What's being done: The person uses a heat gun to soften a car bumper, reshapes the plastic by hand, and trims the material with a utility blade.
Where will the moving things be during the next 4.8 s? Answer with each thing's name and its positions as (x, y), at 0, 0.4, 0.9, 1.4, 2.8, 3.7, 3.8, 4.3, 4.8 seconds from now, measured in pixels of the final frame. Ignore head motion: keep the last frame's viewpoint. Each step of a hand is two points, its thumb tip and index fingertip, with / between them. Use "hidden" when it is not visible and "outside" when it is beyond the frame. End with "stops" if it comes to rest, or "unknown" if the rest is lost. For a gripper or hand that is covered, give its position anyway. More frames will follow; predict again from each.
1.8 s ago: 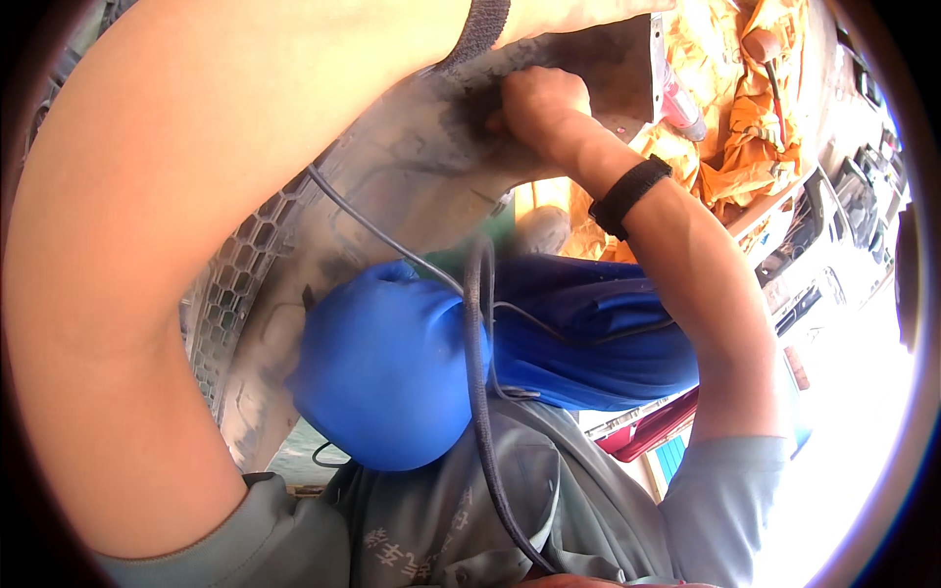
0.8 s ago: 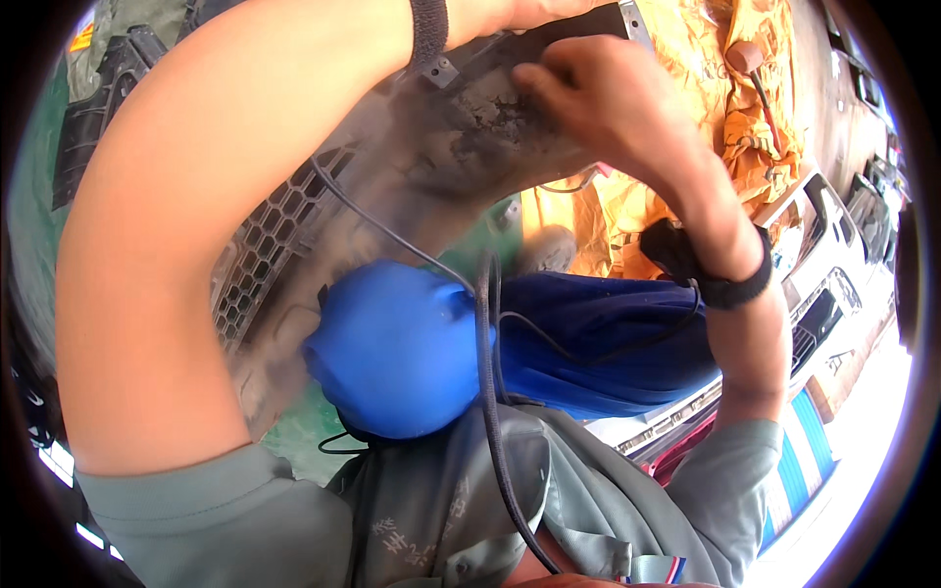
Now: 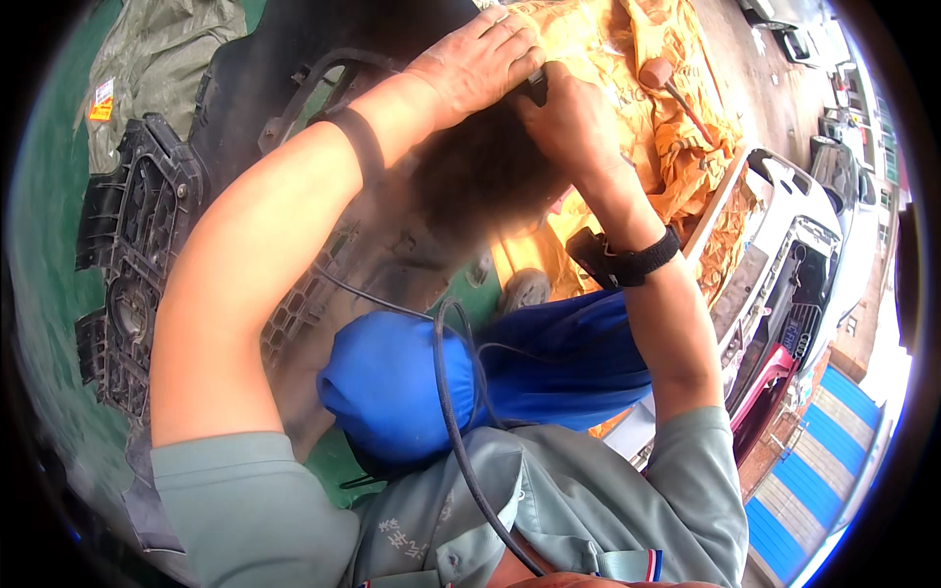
black and white car bumper: (368, 213) (359, 225) (376, 221) (374, 229) (384, 249) (378, 252) (379, 253) (379, 253) (379, 243)
left hand: (501, 66)/(543, 44) (516, 75)/(545, 39) (512, 74)/(539, 44) (511, 73)/(544, 43) (516, 79)/(546, 51) (519, 79)/(545, 52) unknown
right hand: (524, 100)/(548, 88) (538, 92)/(554, 97) (558, 125)/(571, 131) (554, 124)/(577, 126) (556, 134)/(584, 141) (558, 133)/(587, 137) (562, 133)/(589, 138) (559, 132)/(589, 137) (551, 136)/(582, 137)

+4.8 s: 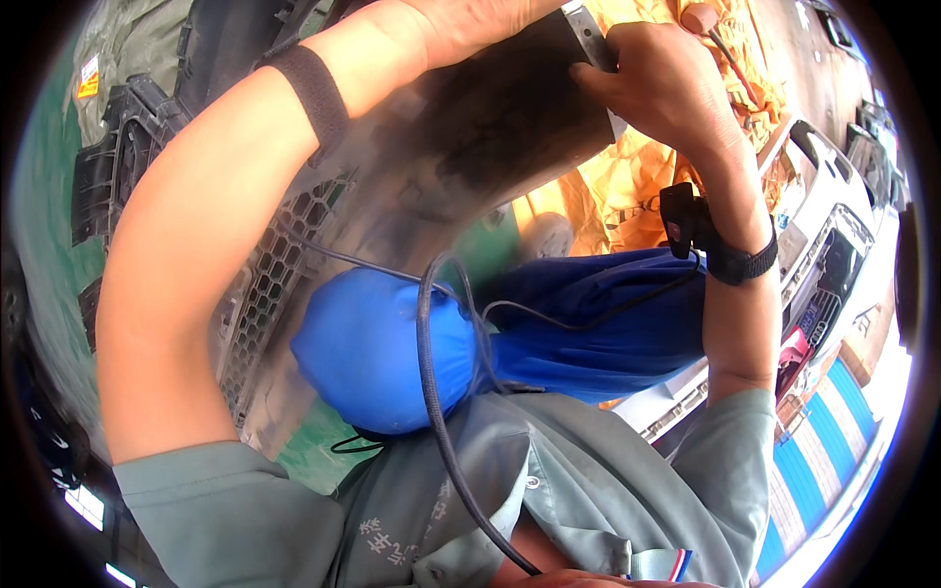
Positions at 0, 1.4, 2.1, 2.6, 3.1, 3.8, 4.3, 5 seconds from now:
black and white car bumper: (375, 184) (342, 152) (349, 157) (352, 163) (354, 170) (363, 156) (356, 167) (351, 141)
left hand: (541, 2)/outside (452, 27)/outside (459, 38)/(426, 17) (463, 40)/(427, 19) (465, 41)/(429, 17) (467, 37)/(443, 2) (471, 30)/(434, 7) (450, 12)/outside
right hand: (584, 63)/(622, 70) outside outside outside (531, 31)/(550, 37) (536, 179)/(524, 171) (541, 185)/(541, 195) (539, 150)/(522, 138)

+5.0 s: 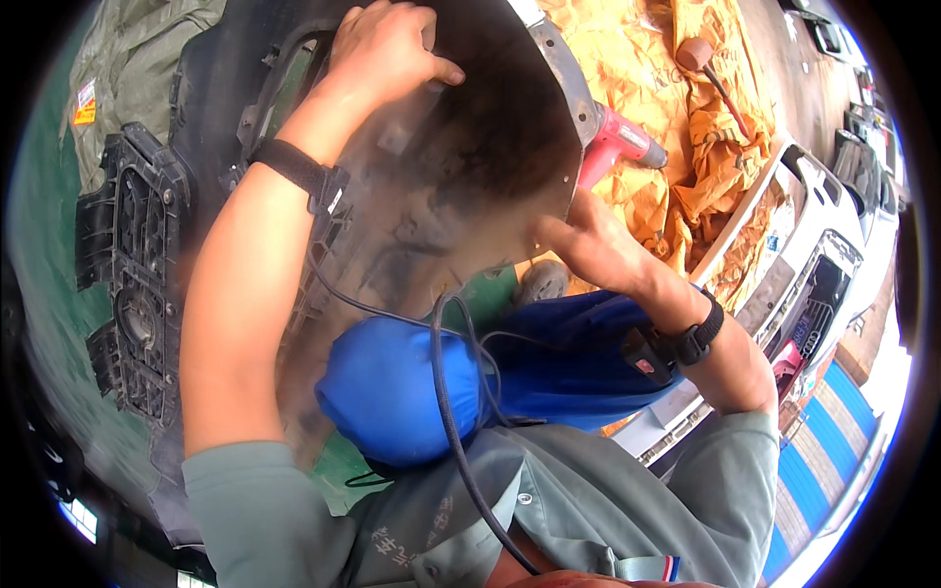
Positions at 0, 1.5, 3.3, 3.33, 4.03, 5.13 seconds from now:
black and white car bumper: (360, 213) (245, 230) (318, 231) (319, 231) (287, 219) (302, 227)
right hand: (541, 226)/(524, 208) (542, 224)/(532, 218) (537, 214)/(530, 221) (537, 214)/(530, 221) (536, 212)/(529, 214) (531, 195)/(530, 204)

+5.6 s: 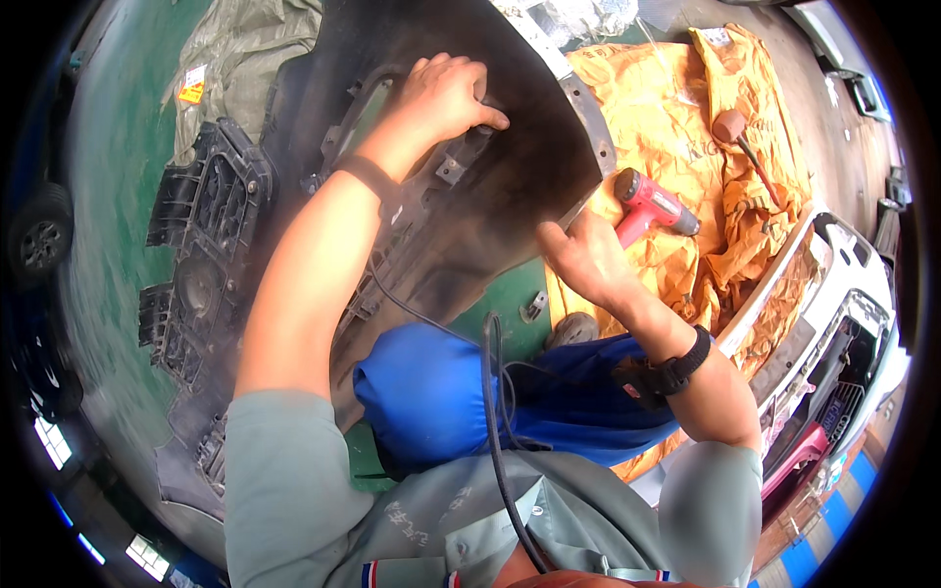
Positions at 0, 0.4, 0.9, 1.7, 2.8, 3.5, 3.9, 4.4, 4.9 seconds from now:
black and white car bumper: (390, 228) (371, 212) (357, 196) (356, 183) (102, 340) (90, 366) (93, 371) (100, 367) (114, 344)
left hand: (498, 120)/(467, 98) (462, 73)/(442, 69) (555, 81)/(530, 118) (543, 82)/(521, 101) unknown
right hand: (543, 237)/(551, 241) (540, 197)/(551, 218) (579, 71)/(525, 87) (527, 57)/(476, 71) (290, 371)/(236, 263) (311, 431)/(240, 315) (345, 449)/(264, 340) (355, 446)/(287, 368) (356, 434)/(308, 358)

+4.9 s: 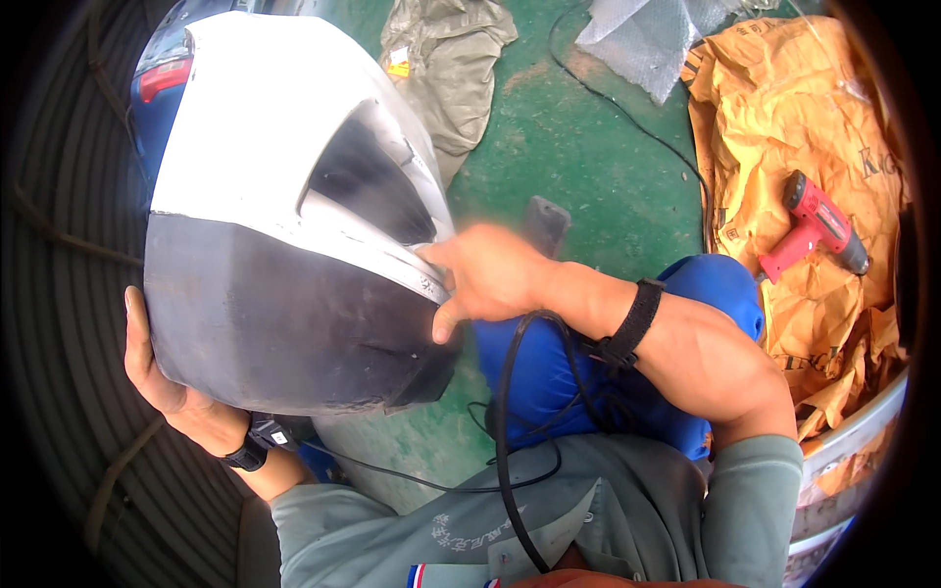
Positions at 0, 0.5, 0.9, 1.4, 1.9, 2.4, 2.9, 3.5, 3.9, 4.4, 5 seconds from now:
black and white car bumper: (294, 228) (392, 214) (454, 206) (486, 213) (517, 214) (545, 213) (538, 222) (530, 236) (510, 247) (507, 252) (553, 229)
left hand: (129, 297)/(158, 264) (301, 32)/(337, 29) (656, 65)/(663, 84) (736, 193)/(736, 196) (524, 120)/(526, 102) (552, 124)/(552, 118) (547, 113)/(552, 114) (443, 169)/(466, 169) (506, 239)/(487, 221) (527, 256)/(482, 238) (496, 172)/(497, 168)
right hand: (441, 335)/(435, 275) (492, 188)/(457, 139) (667, 68)/(651, 70) (694, 126)/(695, 107) (709, 135)/(708, 111) (724, 131)/(728, 115) (716, 113)/(735, 120) (737, 100)/(751, 105) (771, 94)/(778, 96) (768, 86)/(775, 94) (757, 106)/(764, 104)

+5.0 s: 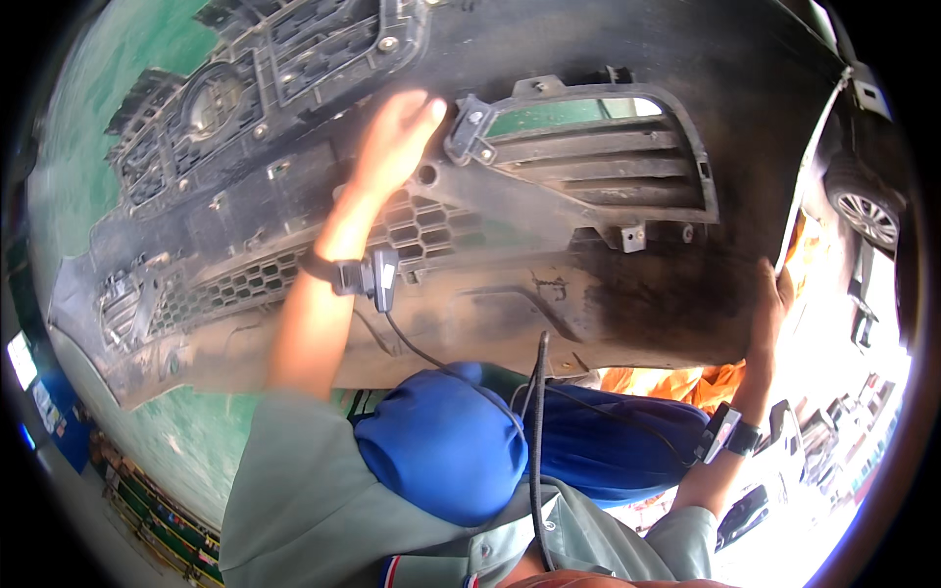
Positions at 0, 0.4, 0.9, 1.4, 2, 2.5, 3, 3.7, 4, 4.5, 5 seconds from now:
black and white car bumper: (441, 206) (480, 202) (487, 201) (496, 195) (498, 175) (504, 154) (506, 160) (507, 166) (510, 165) (536, 205) (429, 174)
left hand: (443, 111)/(428, 100) (544, 112)/(529, 85) (542, 110)/(528, 83) (534, 106)/(531, 86) (532, 116)/(531, 104) (529, 121)/(530, 111) (536, 128)/(537, 119) (534, 129)/(536, 111) (532, 124)/(531, 104) (518, 103)/(516, 82) (505, 110)/(506, 88)
right hand: (761, 263)/(757, 257) (749, 261)/(753, 258) (749, 266)/(751, 262) (754, 265)/(753, 261) (749, 281)/(748, 274) (746, 292)/(742, 292) (741, 303)/(741, 301) (743, 305)/(739, 297) (744, 296)/(741, 286) (752, 277)/(751, 265) (728, 288)/(729, 279)

